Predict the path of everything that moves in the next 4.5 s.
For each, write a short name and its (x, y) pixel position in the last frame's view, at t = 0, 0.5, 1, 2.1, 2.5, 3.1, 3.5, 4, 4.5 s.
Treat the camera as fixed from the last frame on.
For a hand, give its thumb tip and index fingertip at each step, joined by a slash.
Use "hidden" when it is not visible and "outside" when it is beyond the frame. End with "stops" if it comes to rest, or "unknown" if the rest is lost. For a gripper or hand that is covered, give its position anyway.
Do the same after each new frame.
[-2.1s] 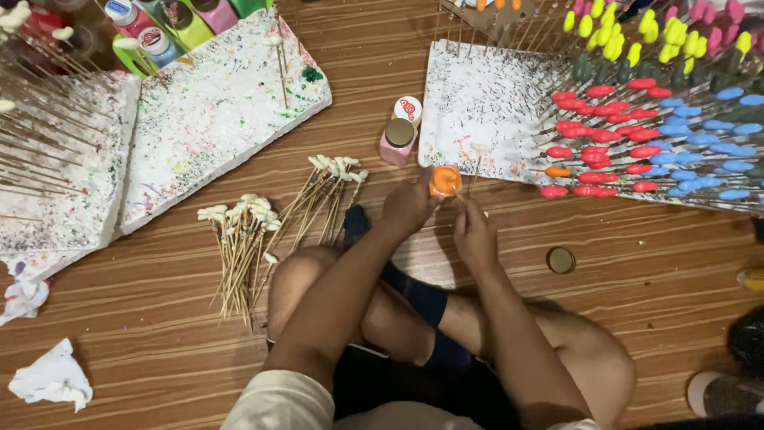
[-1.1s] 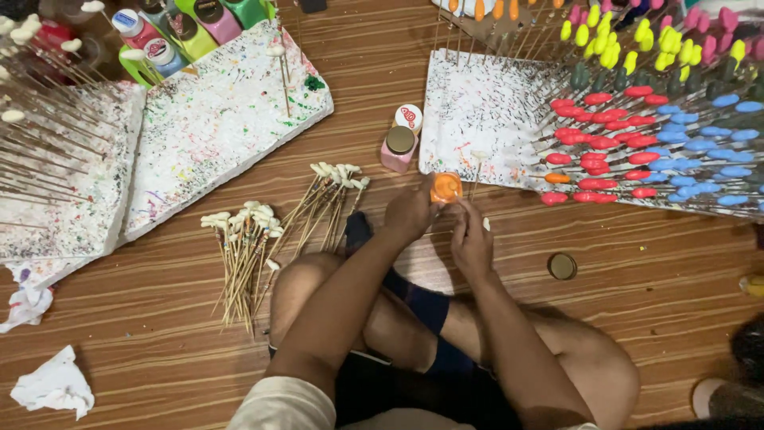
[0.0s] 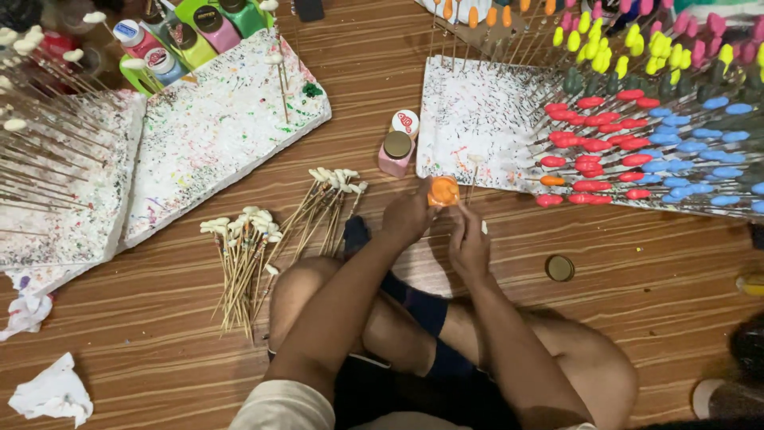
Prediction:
stick with orange-painted float tip: (455, 199) (456, 199) (464, 201) (467, 178) (484, 136) (567, 16) (567, 15) (569, 10) (571, 10)
left hand: (436, 208)/(427, 179) (434, 209)/(427, 181) (437, 208)/(422, 189) (464, 198)/(466, 190) (469, 165)/(472, 158) (545, 51)/(550, 46) (545, 46)/(551, 41) stops
right hand: (461, 223)/(459, 204) (461, 222)/(459, 201) (466, 222)/(471, 201) (476, 212)/(486, 186) (484, 174)/(498, 158) (499, 169)/(520, 156) (486, 167)/(512, 152) stops

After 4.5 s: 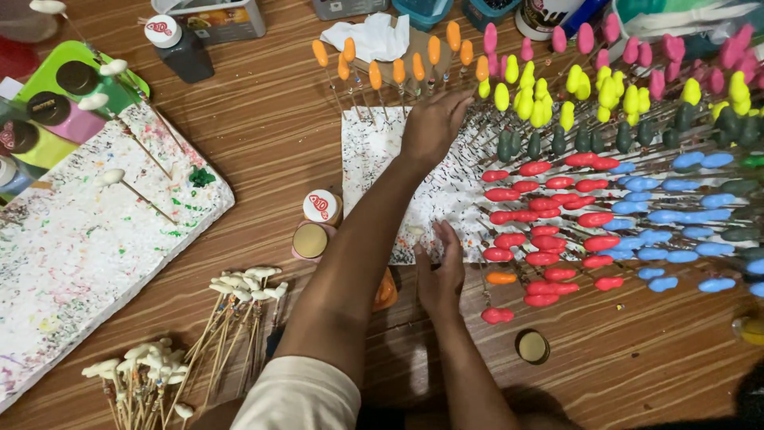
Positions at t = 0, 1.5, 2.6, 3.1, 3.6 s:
small open jar of orange paint: (384, 290) (372, 289) (385, 259) (385, 269) (380, 294)
stick with white float tip: (411, 263) (411, 263) (418, 233) (428, 229) (432, 308)
left hand: (468, 102)/(473, 93) (345, 309)/(348, 288) (384, 284)/(386, 261) (382, 281)/(383, 254) (415, 315)/(407, 265)
right hand: (416, 246)/(444, 222) (441, 278)/(433, 263) (420, 261)/(427, 247) (423, 261)/(427, 245) (434, 315)/(433, 303)

